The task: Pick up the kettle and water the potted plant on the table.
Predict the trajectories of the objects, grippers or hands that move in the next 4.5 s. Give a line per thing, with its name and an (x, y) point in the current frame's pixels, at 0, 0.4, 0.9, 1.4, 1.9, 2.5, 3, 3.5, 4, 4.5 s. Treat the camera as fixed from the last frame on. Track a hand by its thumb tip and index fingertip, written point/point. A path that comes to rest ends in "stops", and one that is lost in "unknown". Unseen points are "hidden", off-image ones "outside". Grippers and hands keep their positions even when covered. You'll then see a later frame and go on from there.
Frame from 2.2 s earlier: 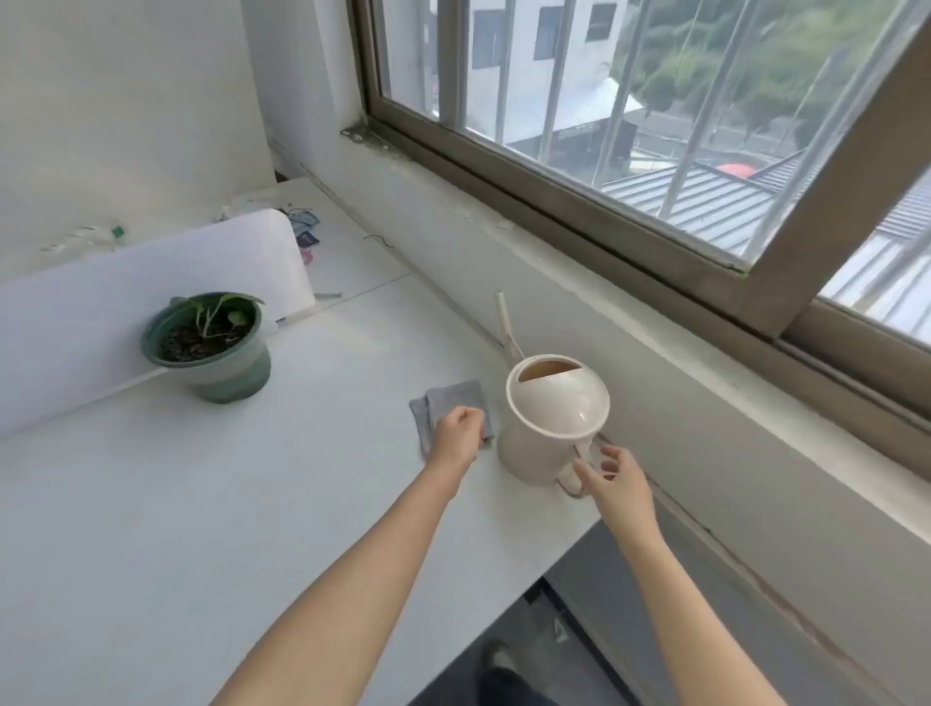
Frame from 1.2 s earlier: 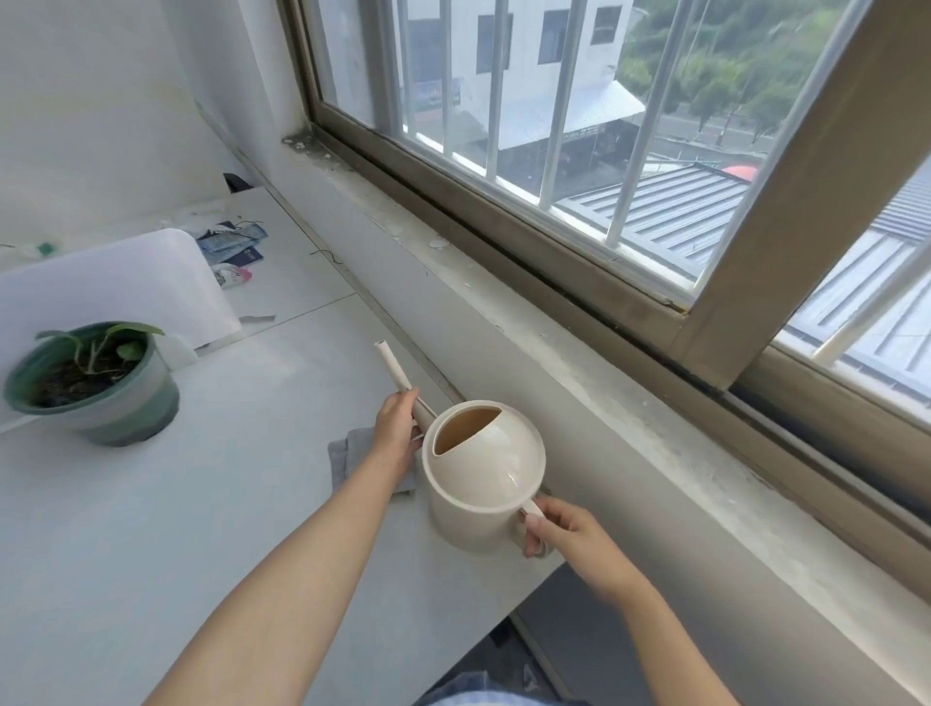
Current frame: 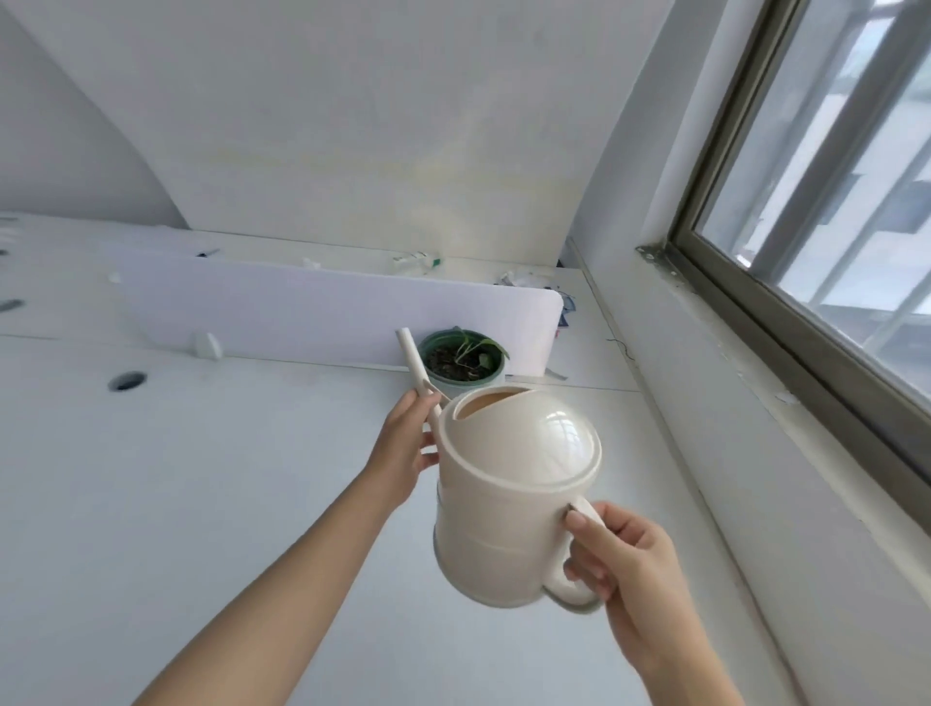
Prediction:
cream plastic watering can: (512, 492) (484, 493) (500, 463) (502, 460) (537, 455) (487, 512) (406, 525) (358, 528) (350, 529) (350, 529)
left hand: (442, 395)/(448, 402) (430, 407)/(441, 413) (455, 398)/(465, 399) (461, 400)/(470, 407) (494, 394)/(492, 399) (422, 425)/(440, 440) (306, 460)/(326, 461) (254, 497)/(266, 488) (253, 495)/(269, 507) (412, 338)/(418, 348)
right hand: (553, 522)/(575, 544) (519, 504)/(514, 521) (527, 458)/(528, 474) (525, 441)/(525, 460) (558, 444)/(553, 462) (531, 517)/(509, 548) (460, 540)/(464, 564) (414, 533)/(415, 548) (435, 510)/(422, 520) (487, 374)/(504, 367)

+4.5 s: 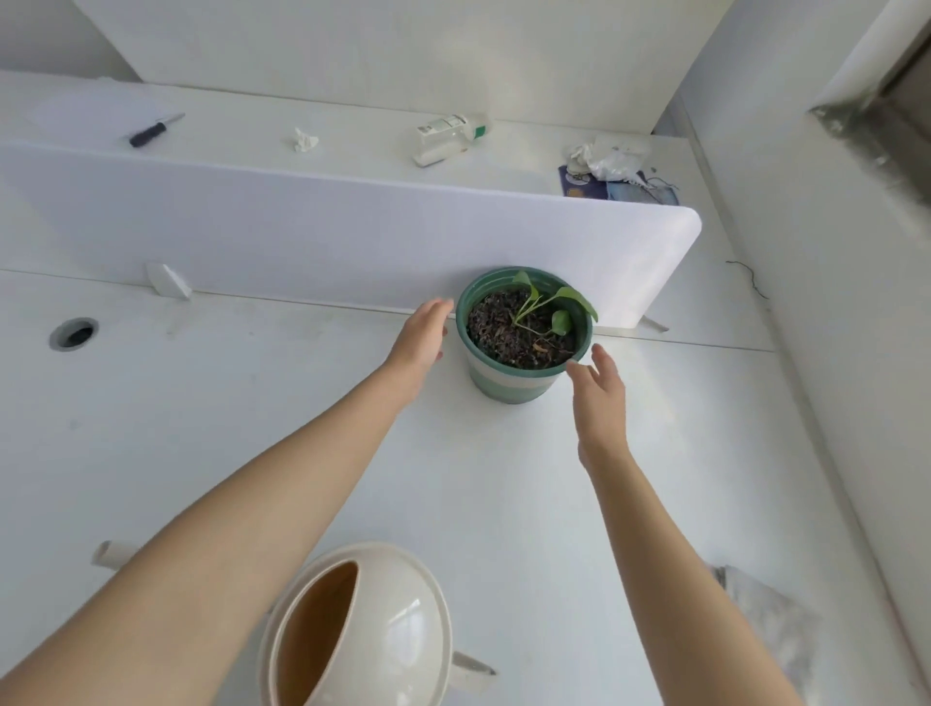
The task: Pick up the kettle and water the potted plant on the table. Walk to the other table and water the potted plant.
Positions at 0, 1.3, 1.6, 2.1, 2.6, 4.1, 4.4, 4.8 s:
left hand: (450, 297)/(459, 306) (486, 317)/(441, 309) (389, 314)/(373, 295) (75, 681)/(107, 680) (198, 590)/(178, 537) unknown
right hand: (569, 360)/(592, 340) (567, 315)/(593, 319) (578, 390)/(599, 368) (490, 678)/(466, 675) outside/(465, 640) unknown

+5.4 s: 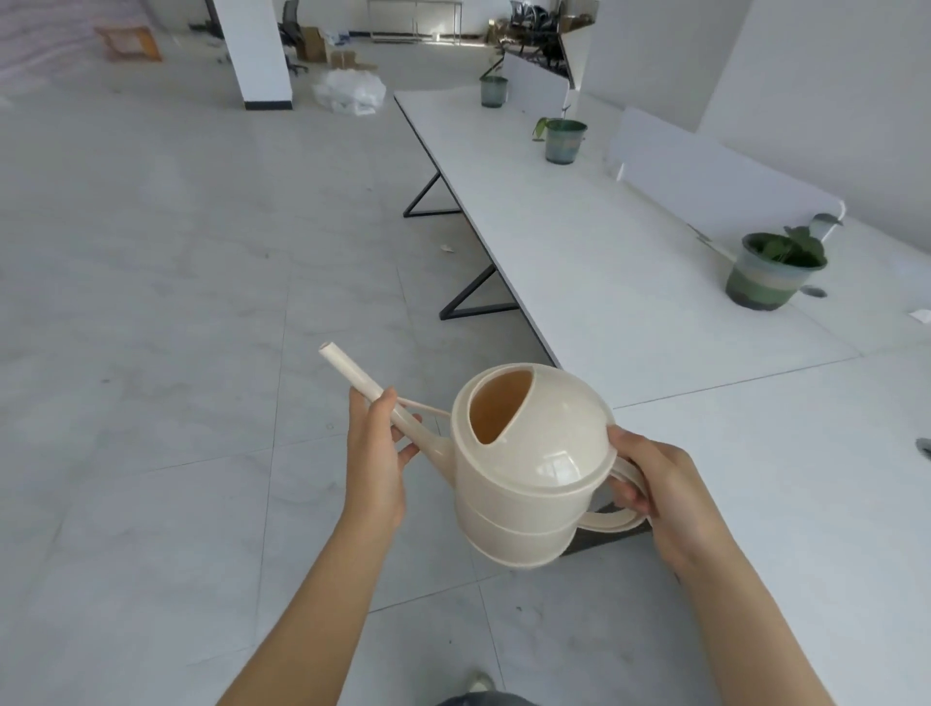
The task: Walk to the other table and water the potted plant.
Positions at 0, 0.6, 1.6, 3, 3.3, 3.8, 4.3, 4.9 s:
cream plastic watering can: (528, 463) (522, 325) (610, 255) (705, 285) (719, 293) (730, 299) (718, 277) (711, 327)
left hand: (387, 390)/(384, 374) (431, 271)/(440, 269) (589, 197)/(596, 194) (729, 238)/(730, 246) (749, 240)/(738, 244) (756, 243)/(741, 242) (740, 214)/(730, 221) (741, 246)/(736, 265)
right hand: (601, 428)/(632, 478) (573, 297)/(585, 316) (634, 223)/(629, 247) (695, 218)/(695, 222) (710, 235)/(707, 223) (720, 238)/(716, 227) (706, 223)/(704, 211) (693, 272)/(689, 257)

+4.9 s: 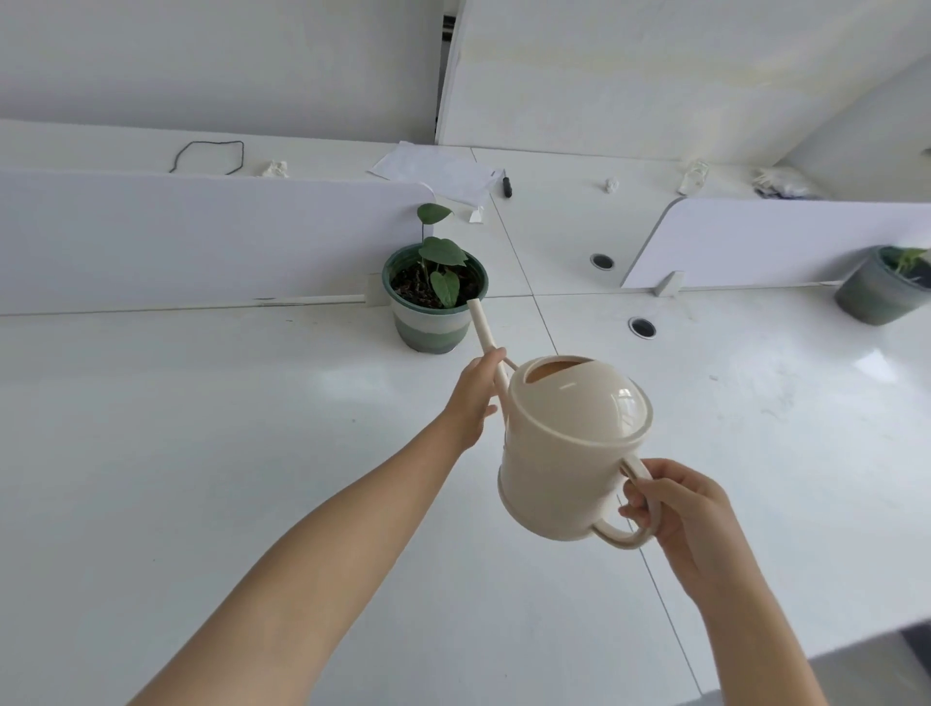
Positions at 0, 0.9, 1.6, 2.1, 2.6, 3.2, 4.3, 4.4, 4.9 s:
cream plastic watering can: (570, 445) (472, 521) (391, 538) stops
left hand: (509, 351)/(519, 371) (334, 485)/(351, 493) (232, 554)/(256, 543) (280, 456)/(297, 450) (384, 290)/(370, 297) (391, 284)/(391, 280) (372, 295)/(386, 297) (356, 299)/(373, 298) (145, 564)/(182, 538)
right hand: (635, 487)/(624, 485) (548, 544)/(551, 562) (467, 549)/(469, 560) (501, 444)/(484, 436) (480, 304)/(492, 287) (468, 282)/(486, 271) (497, 295)/(501, 290) (493, 310)/(486, 308) (500, 482)/(485, 476)

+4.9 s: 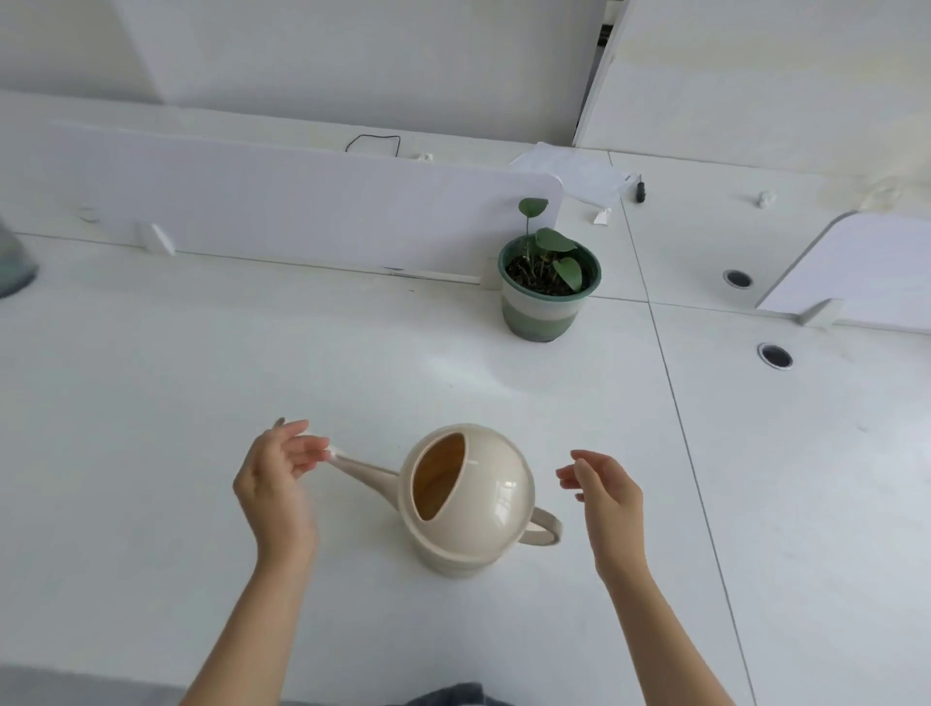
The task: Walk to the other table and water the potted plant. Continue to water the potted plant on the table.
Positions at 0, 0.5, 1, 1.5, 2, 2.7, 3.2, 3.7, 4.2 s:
cream plastic watering can: (464, 498) (464, 498) (472, 498) (458, 616) outside outside outside outside outside
left hand: (283, 441)/(310, 429) (325, 454)/(300, 426) (318, 448)/(307, 416) (172, 676)/(154, 604) outside unknown
right hand: (579, 463)/(565, 453) (527, 522)/(522, 497) (515, 521)/(529, 539) (582, 647)/(609, 690) outside outside outside outside outside

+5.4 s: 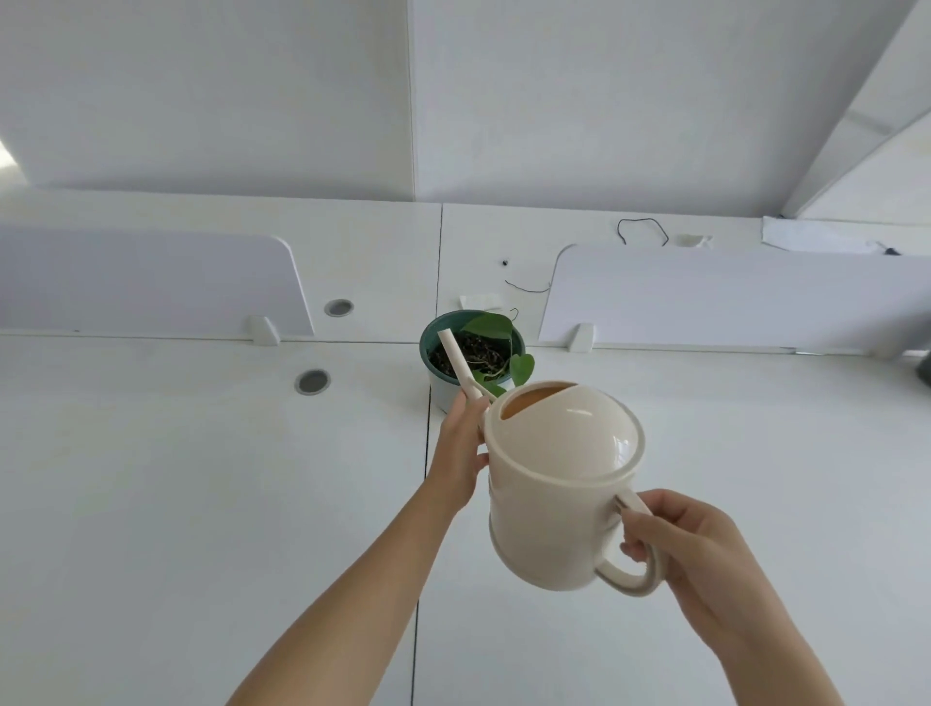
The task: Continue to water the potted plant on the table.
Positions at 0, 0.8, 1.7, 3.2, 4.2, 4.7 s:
cream plastic watering can: (560, 483) (564, 488) (597, 470) (623, 596) (440, 597) (420, 604)
left hand: (493, 397)/(503, 399) (493, 404)/(510, 409) (523, 384)/(539, 391) (514, 487)/(519, 484) (305, 550)/(320, 543) (284, 575)/(302, 564)
right hand: (620, 521)/(620, 530) (622, 496)/(628, 512) (662, 470)/(661, 486) (713, 626)/(712, 650) (517, 606)/(522, 620) (516, 586)/(500, 583)

